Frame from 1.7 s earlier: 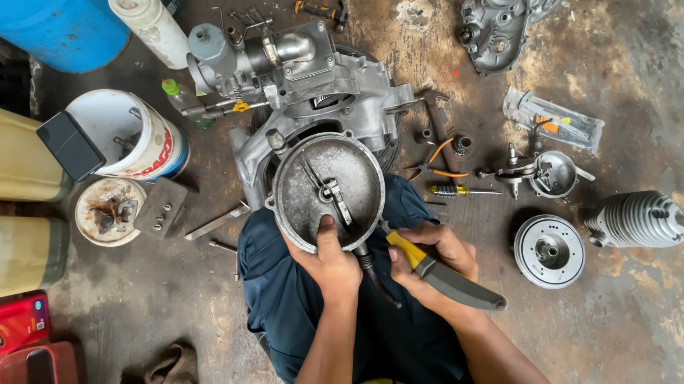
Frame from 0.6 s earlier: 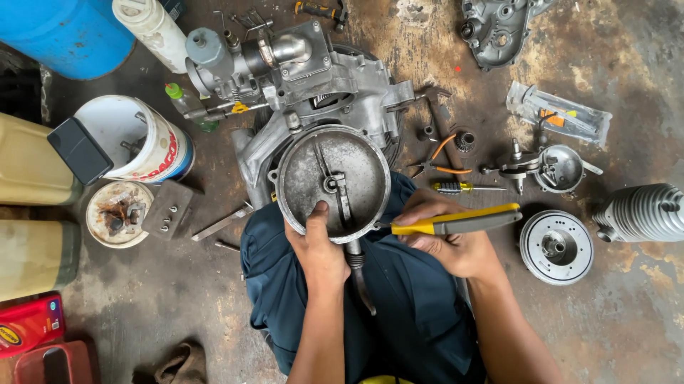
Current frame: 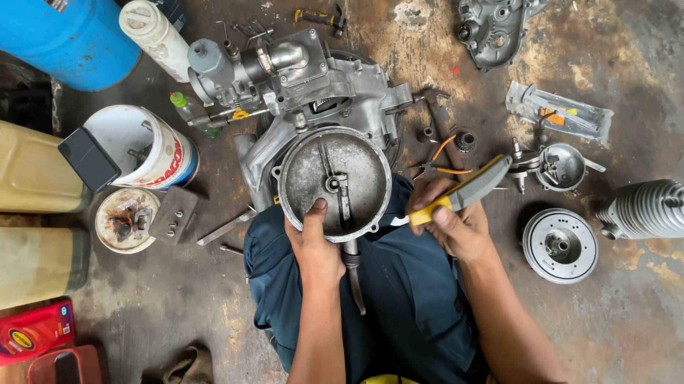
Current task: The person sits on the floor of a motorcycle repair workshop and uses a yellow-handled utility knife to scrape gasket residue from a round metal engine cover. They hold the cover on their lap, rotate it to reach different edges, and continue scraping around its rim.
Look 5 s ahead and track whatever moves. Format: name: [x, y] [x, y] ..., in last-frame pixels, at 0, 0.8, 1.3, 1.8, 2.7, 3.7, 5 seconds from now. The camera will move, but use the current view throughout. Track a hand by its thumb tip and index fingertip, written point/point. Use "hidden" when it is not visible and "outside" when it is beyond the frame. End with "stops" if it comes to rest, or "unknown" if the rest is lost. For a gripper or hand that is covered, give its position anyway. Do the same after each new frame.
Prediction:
yellow and grey utility knife: [457, 195] [444, 218] [456, 212] [453, 240] [442, 240] [443, 222] [442, 247]
left hand: [322, 200]/[302, 184] [321, 200]/[298, 182] [322, 199]/[300, 183] [318, 199]/[297, 188] [320, 202]/[292, 190] [343, 195]/[271, 186] [334, 192]/[267, 189]
right hand: [440, 211]/[418, 205] [399, 227]/[393, 218] [416, 225]/[408, 211] [414, 219]/[410, 198] [393, 232]/[414, 220] [402, 228]/[408, 213] [401, 231]/[403, 217]

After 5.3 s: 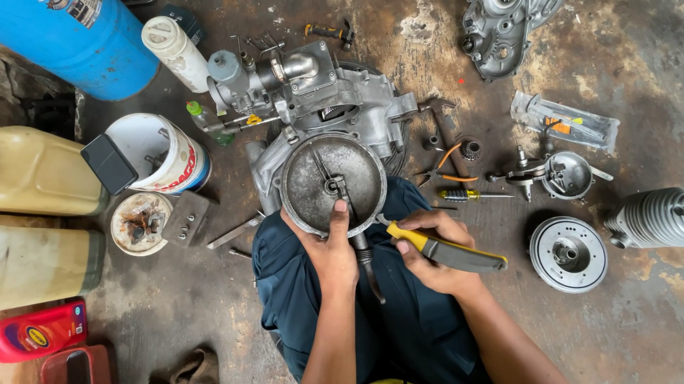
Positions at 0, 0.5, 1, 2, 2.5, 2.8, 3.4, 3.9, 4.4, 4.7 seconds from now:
yellow and grey utility knife: [444, 250] [442, 243] [436, 246] [449, 252] [440, 244] [438, 228] [429, 204] [450, 204] [425, 221] [420, 199]
left hand: [349, 200]/[281, 193] [368, 220]/[281, 188] [369, 217]/[281, 191] [345, 207]/[271, 190] [347, 206]/[285, 176] [345, 211]/[285, 176] [346, 211]/[294, 170] [347, 211]/[292, 174] stops
right hand: [401, 235]/[401, 224] [400, 234]/[402, 222] [394, 233]/[395, 220] [410, 239]/[409, 230] [395, 237]/[395, 227] [402, 236]/[404, 222] [402, 223]/[398, 215] [410, 226]/[417, 207] [395, 231]/[398, 218] [397, 228]/[400, 212]

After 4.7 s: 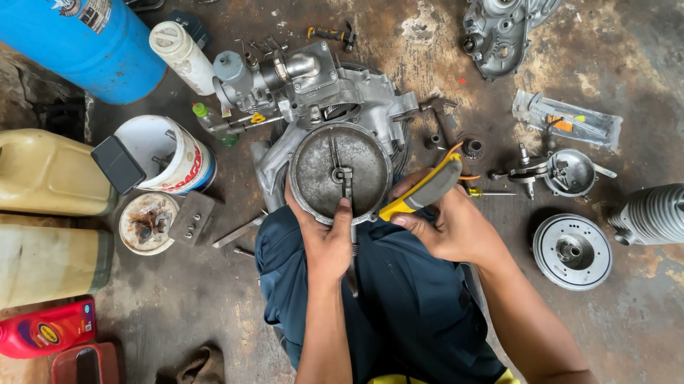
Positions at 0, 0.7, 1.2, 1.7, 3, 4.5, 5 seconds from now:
round metal engine cover: [341, 174] [340, 174] [334, 177] [333, 175] [322, 201] [339, 202] [341, 200]
yellow and grey utility knife: [422, 192] [436, 188] [444, 216] [440, 191] [427, 202] [432, 188] [431, 185]
left hand: [349, 202]/[293, 169] [354, 201]/[286, 174] [351, 200]/[278, 185] [360, 203]/[285, 186] [343, 254]/[338, 230] [363, 250]/[378, 230] [362, 249]/[378, 233]
right hand: [400, 221]/[402, 204] [409, 209]/[409, 195] [401, 217]/[421, 206] [407, 206]/[412, 193] [394, 224]/[401, 204] [401, 223]/[403, 208] [406, 212]/[405, 198]

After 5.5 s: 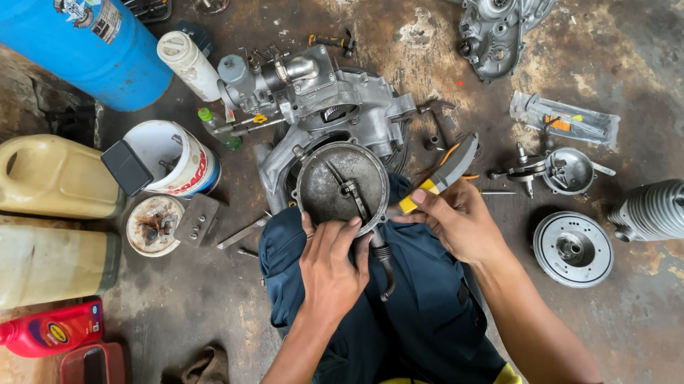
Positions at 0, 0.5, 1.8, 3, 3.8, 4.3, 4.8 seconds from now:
yellow and grey utility knife: [440, 177] [450, 173] [450, 194] [464, 201] [468, 209] [460, 227] [415, 246]
left hand: [365, 235]/[356, 220] [368, 255]/[362, 263] [347, 237]/[348, 227] [349, 244]/[348, 229] [346, 229]/[343, 217] [340, 220]/[337, 205] [334, 214]/[341, 197]
right hand: [420, 197]/[414, 194] [432, 190]/[429, 181] [413, 212]/[421, 194] [417, 213]/[438, 193] [436, 196]/[443, 201] [415, 213]/[427, 199] [377, 228]/[388, 216]

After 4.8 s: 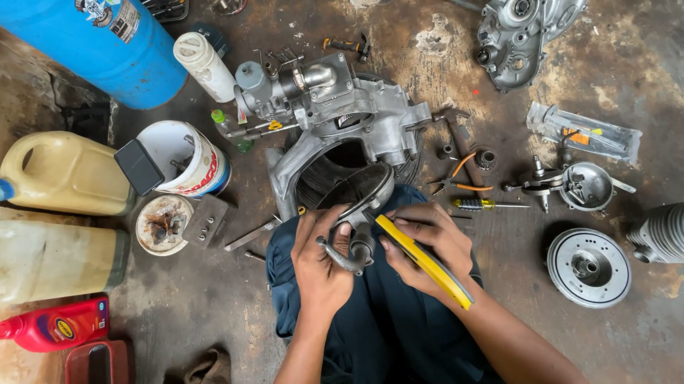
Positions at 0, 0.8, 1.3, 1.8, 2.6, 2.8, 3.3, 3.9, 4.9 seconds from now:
yellow and grey utility knife: [423, 259] [416, 268] [415, 269] [413, 269] [423, 266] [416, 268] [418, 264] [428, 256] [419, 262]

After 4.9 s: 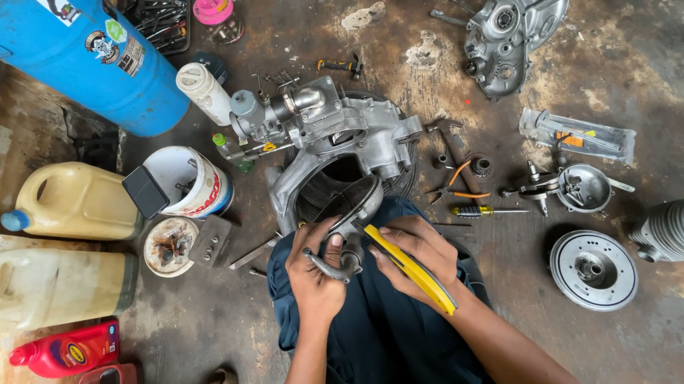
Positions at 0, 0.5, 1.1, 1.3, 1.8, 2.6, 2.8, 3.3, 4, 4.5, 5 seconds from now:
yellow and grey utility knife: [410, 268] [412, 267] [415, 261] [419, 260] [423, 254] [445, 252] [447, 259] [428, 267] [420, 270] [426, 265] [455, 245]
left hand: [340, 237]/[340, 222] [340, 237]/[338, 222] [338, 238]/[339, 225] [341, 240]/[341, 226] [340, 241]/[342, 227] [350, 234]/[348, 211] [354, 231]/[350, 212] [357, 232]/[354, 213] [357, 231]/[355, 215] [358, 235]/[357, 215] [364, 235]/[365, 214]
right hand: [375, 250]/[384, 232] [377, 246]/[384, 228] [375, 247]/[386, 229] [377, 249]/[388, 228] [379, 245]/[388, 228] [400, 237]/[416, 217] [401, 240]/[418, 221] [388, 246]/[406, 225] [384, 247]/[397, 232] [389, 245]/[402, 227] [405, 234]/[422, 217]

